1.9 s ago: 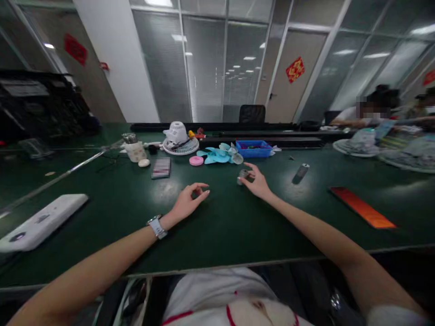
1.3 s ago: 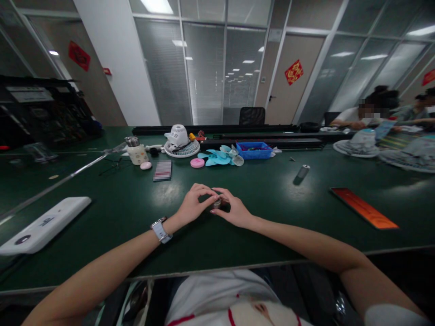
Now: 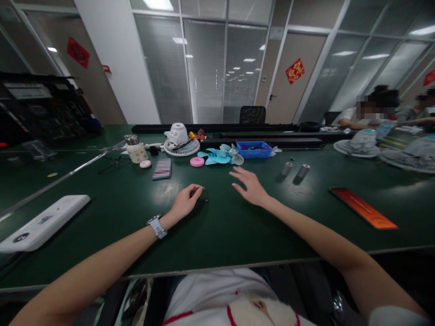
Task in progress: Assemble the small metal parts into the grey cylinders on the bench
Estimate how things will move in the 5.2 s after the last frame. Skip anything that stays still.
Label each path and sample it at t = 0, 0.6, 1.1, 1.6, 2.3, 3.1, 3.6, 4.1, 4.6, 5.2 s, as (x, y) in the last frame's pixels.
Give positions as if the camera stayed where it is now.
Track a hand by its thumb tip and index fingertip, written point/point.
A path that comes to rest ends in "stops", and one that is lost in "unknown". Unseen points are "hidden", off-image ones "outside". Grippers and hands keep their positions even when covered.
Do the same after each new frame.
small grey metal cylinder: (287, 168) (287, 168) (287, 168) (287, 168) (287, 168) (289, 168) (222, 195) (217, 199) (262, 166) (283, 168)
tiny metal part: (207, 200) (204, 200) (244, 167) hidden hidden hidden hidden hidden (210, 197) (207, 200)
left hand: (202, 189)/(203, 190) (202, 190)/(204, 191) (202, 190)/(204, 191) (202, 190)/(204, 191) (203, 191)/(204, 192) (203, 191)/(204, 192) (211, 194)/(211, 187) (216, 195)/(218, 193) (208, 198)/(209, 196) (201, 191)/(205, 189)
right hand: (236, 186)/(230, 173) (215, 212)/(203, 202) (251, 173)/(243, 168) (290, 161)/(289, 154) (290, 162)/(288, 157) (283, 168)/(291, 162) (218, 199)/(222, 177) (213, 210)/(213, 185) (257, 168)/(265, 156) (258, 169)/(263, 156)

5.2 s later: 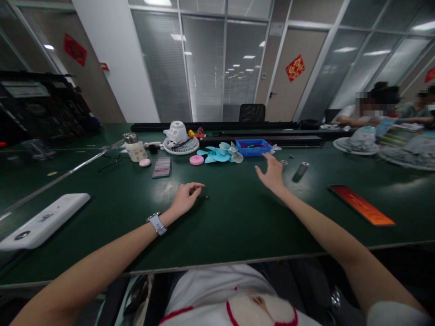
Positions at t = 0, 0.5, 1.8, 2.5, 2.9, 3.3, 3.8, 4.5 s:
small grey metal cylinder: (283, 165) (283, 165) (283, 165) (285, 164) (263, 166) (213, 199) (214, 200) (218, 194)
left hand: (201, 189)/(204, 187) (197, 188)/(202, 187) (198, 188)/(203, 188) (198, 189)/(203, 188) (205, 189)/(206, 186) (214, 197)/(216, 194) (209, 190)/(210, 189) (207, 193)/(208, 192)
right hand: (257, 167)/(262, 154) (215, 207)/(206, 203) (285, 160)/(279, 155) (280, 163)/(286, 157) (259, 167)/(264, 158) (210, 209)/(208, 188) (212, 208)/(210, 186) (216, 200)/(218, 178)

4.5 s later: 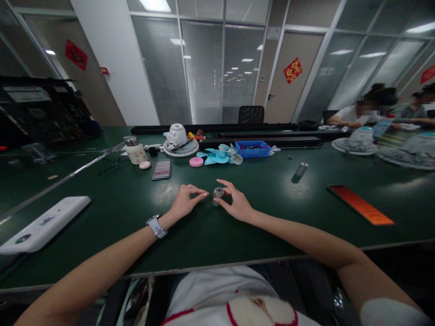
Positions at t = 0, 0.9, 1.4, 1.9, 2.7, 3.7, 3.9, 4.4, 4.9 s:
small grey metal cylinder: (217, 196) (265, 174) (281, 167) (281, 167) (281, 167) (281, 167) (281, 167) (283, 166) (219, 194)
tiny metal part: (207, 194) (206, 199) (206, 200) (228, 179) hidden hidden hidden hidden hidden
left hand: (207, 194)/(208, 194) (195, 185)/(198, 184) (195, 187)/(199, 185) (193, 188)/(199, 185) (192, 188)/(199, 190) (192, 189)/(199, 190) (192, 189)/(199, 191) (193, 189)/(200, 191) (213, 196)/(214, 188)
right hand: (216, 201)/(217, 179) (265, 165)/(272, 153) (213, 209)/(203, 203) (236, 182)/(228, 179) (286, 159)/(281, 154) (284, 160)/(282, 155) (281, 161)/(281, 155) (279, 167)/(287, 159) (217, 203)/(216, 179)

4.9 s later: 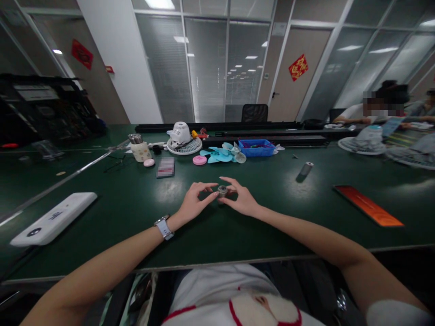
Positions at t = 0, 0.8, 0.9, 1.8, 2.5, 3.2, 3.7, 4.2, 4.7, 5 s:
small grey metal cylinder: (222, 193) (229, 189) (242, 174) (277, 165) stops
tiny metal part: hidden (211, 198) (212, 200) (209, 199) (237, 172) hidden hidden hidden hidden hidden
left hand: (216, 194)/(217, 186) (210, 198)/(211, 197) (212, 200)/(212, 198) (195, 186)/(194, 195) (199, 185)/(198, 197) stops
right hand: (220, 201)/(220, 177) (227, 195)/(229, 172) (240, 179)/(244, 161) (245, 175)/(244, 162) (248, 175)/(237, 172) (282, 160)/(276, 156) (281, 159)/(275, 155) (277, 162)/(275, 156) (277, 163)/(276, 169) (278, 164)/(277, 170)

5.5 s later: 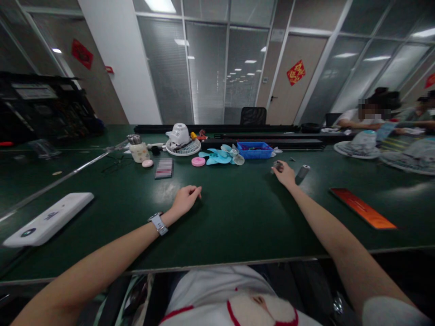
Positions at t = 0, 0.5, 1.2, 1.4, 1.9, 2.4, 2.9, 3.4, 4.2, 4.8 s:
small grey metal cylinder: (278, 168) (223, 192) (217, 201) (232, 184) (274, 166) stops
tiny metal part: hidden hidden (209, 193) (211, 200) (208, 199) (208, 199) (205, 199) (229, 179) hidden hidden
left hand: (201, 187)/(199, 199) (214, 194)/(213, 187) (209, 192)/(210, 193) (210, 200)/(212, 200) (205, 190)/(207, 191) stops
right hand: (272, 168)/(278, 161) (222, 199)/(221, 179) (217, 210)/(216, 184) (231, 189)/(233, 170) (270, 168)/(276, 160) (217, 210)/(208, 198) (214, 208)/(205, 201) (236, 181)/(230, 179) (277, 161)/(274, 156) (276, 161)/(273, 158)

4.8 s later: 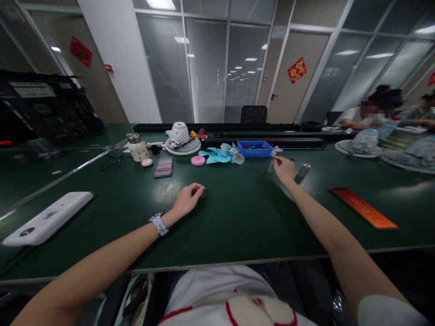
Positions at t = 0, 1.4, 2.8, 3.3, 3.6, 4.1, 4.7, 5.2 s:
small grey metal cylinder: (271, 167) (274, 166) (213, 201) (250, 170) (284, 168) stops
tiny metal part: hidden hidden (209, 186) (209, 199) (206, 199) (206, 199) (205, 198) (224, 185)
left hand: (203, 188)/(204, 190) (203, 189)/(205, 191) (208, 188)/(210, 187) (209, 199)/(210, 196) (209, 198)/(209, 192) (201, 186)/(202, 186) stops
right hand: (276, 160)/(273, 157) (271, 167)/(276, 160) (211, 212)/(211, 182) (248, 173)/(257, 155) (279, 168)/(291, 157) (245, 175)/(246, 161) (215, 209)/(204, 199) (236, 187)/(223, 185)

